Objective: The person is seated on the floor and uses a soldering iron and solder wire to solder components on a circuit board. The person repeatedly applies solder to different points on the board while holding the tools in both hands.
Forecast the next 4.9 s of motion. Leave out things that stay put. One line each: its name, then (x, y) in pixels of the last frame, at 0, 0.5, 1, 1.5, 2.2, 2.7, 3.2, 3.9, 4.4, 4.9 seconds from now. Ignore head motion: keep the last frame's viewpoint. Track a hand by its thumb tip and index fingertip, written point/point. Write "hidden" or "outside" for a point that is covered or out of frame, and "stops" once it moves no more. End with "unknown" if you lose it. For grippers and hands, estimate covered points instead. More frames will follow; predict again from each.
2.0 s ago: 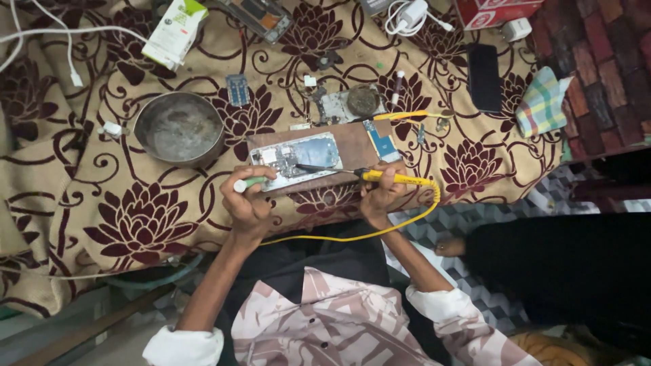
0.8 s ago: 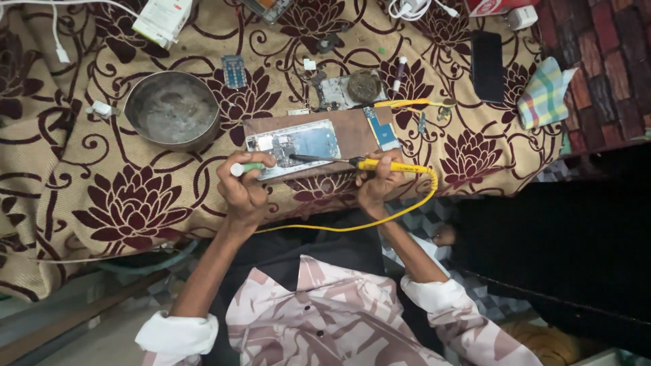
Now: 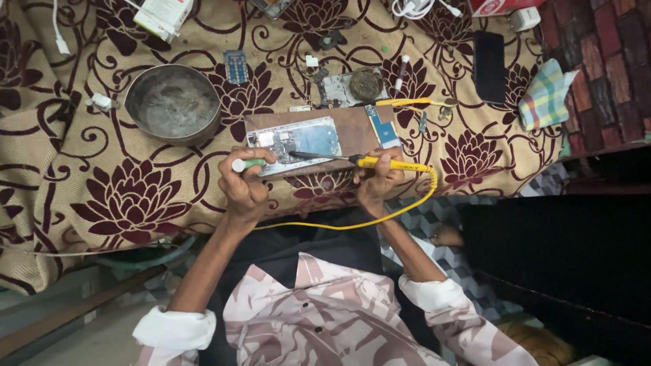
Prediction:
yellow soldering iron: (370, 162) (371, 162) (371, 163) (371, 162) (361, 137) (365, 147) (446, 121) (425, 96) (427, 92) (433, 107)
left hand: (255, 162)/(250, 152) (254, 158)/(251, 152) (254, 159)/(251, 153) (255, 158)/(249, 152) (257, 164)/(255, 148) (259, 168)/(257, 154) (260, 170)/(249, 168) (265, 165)/(256, 162) stops
right hand: (388, 156)/(378, 157) (390, 157)/(379, 157) (389, 157)/(379, 157) (389, 157)/(380, 159) (373, 121)/(369, 136) (382, 137)/(374, 140) (466, 115)/(449, 118) (442, 83)/(431, 95) (439, 81)/(429, 86) (453, 97)/(434, 103)

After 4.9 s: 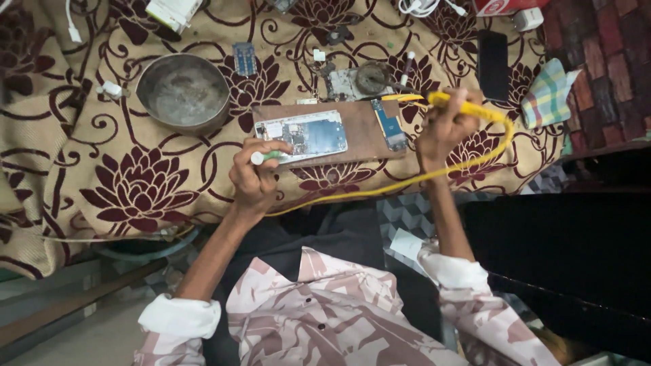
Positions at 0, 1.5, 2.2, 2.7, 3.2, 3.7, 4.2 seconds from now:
yellow soldering iron: (441, 100) (378, 154) (374, 153) (353, 128) (342, 142) (346, 118) (341, 126)
right hand: (462, 90)/(442, 97) (398, 146)/(386, 150) (390, 144)/(383, 148) (348, 116)/(350, 124) (328, 130)/(335, 137) (326, 110)/(345, 106) (322, 120)/(334, 126)

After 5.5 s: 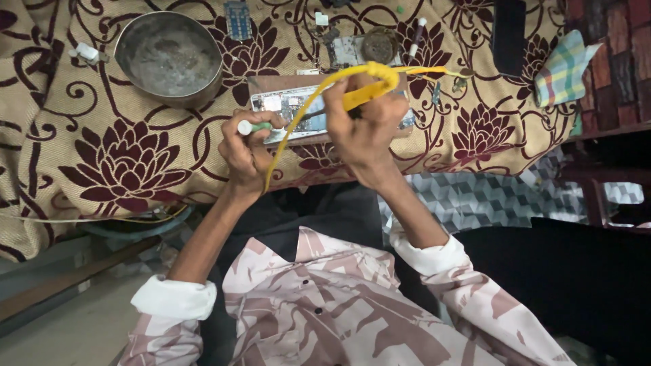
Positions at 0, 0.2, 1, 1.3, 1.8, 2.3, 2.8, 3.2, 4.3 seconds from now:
yellow soldering iron: (348, 101) (366, 101) (358, 97) (359, 113) (384, 134) (460, 92) (443, 68) (437, 65) (427, 62)
right hand: (336, 84)/(341, 89) (362, 82)/(364, 102) (342, 76)/(340, 99) (352, 93)/(359, 112) (402, 122)/(394, 125) (489, 86)/(475, 96) (456, 56)/(453, 66) (451, 54)/(444, 62) (432, 51)/(431, 62)

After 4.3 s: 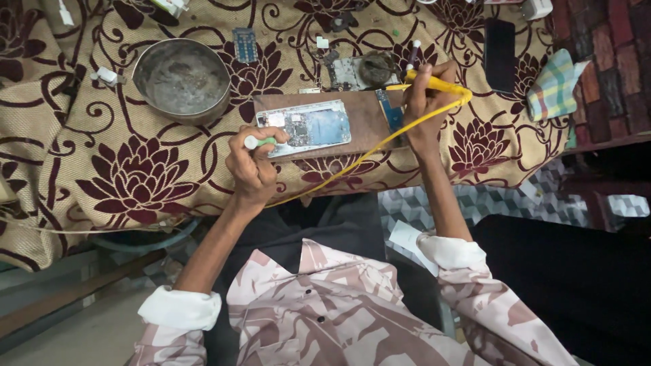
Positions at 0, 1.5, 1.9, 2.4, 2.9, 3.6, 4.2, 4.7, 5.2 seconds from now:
yellow soldering iron: (420, 78) (453, 86) (405, 121) (386, 145) (384, 144) (383, 144) (382, 143) (379, 136) (360, 127)
right hand: (424, 68)/(424, 78) (482, 80)/(451, 81) (434, 115)/(405, 116) (407, 141)/(395, 139) (405, 142)/(393, 139) (405, 142)/(392, 139) (402, 138)/(392, 138) (396, 129)/(386, 132) (364, 116)/(365, 123)

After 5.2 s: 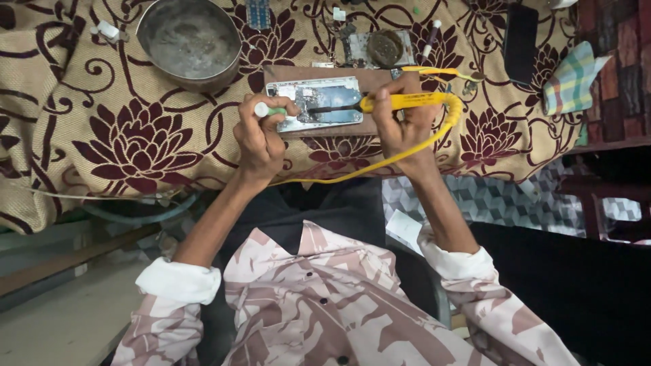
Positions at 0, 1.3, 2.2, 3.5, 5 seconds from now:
yellow soldering iron: (376, 104) (375, 91) (383, 132) (467, 89) (447, 69)
right hand: (382, 91)/(382, 100) (363, 69)/(363, 83) (385, 126)/(386, 134) (489, 83)/(467, 90) (453, 59)/(448, 64)

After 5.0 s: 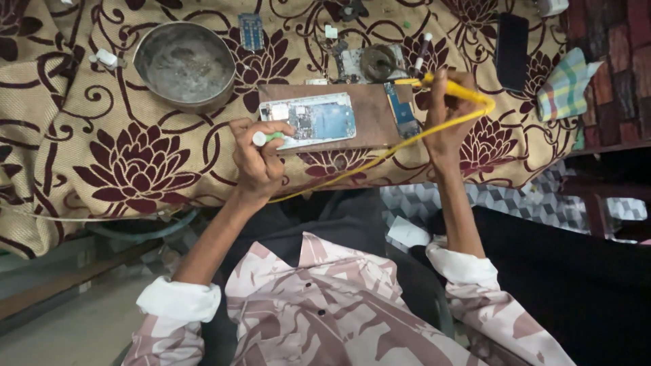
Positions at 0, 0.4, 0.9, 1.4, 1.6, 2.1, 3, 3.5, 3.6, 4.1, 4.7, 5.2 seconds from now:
yellow soldering iron: (435, 82) (437, 80) (444, 66) (432, 64) (436, 62) (447, 80) (398, 137) (387, 137) (386, 137) (385, 136) (385, 136) (376, 130)
left hand: (279, 136)/(272, 130) (277, 137)/(270, 129) (279, 136)/(273, 130) (278, 136)/(271, 131) (278, 135)/(271, 129) (275, 132)/(268, 126) (272, 135)/(261, 124) stops
right hand: (440, 73)/(437, 78) (443, 69)/(439, 75) (446, 51)/(445, 63) (439, 46)/(433, 64) (437, 44)/(440, 59) (472, 70)/(453, 79) (425, 131)/(415, 128) (411, 132)/(404, 132) (409, 132)/(402, 132) (406, 129)/(400, 130) (405, 130)/(401, 134) (390, 123)/(395, 126)

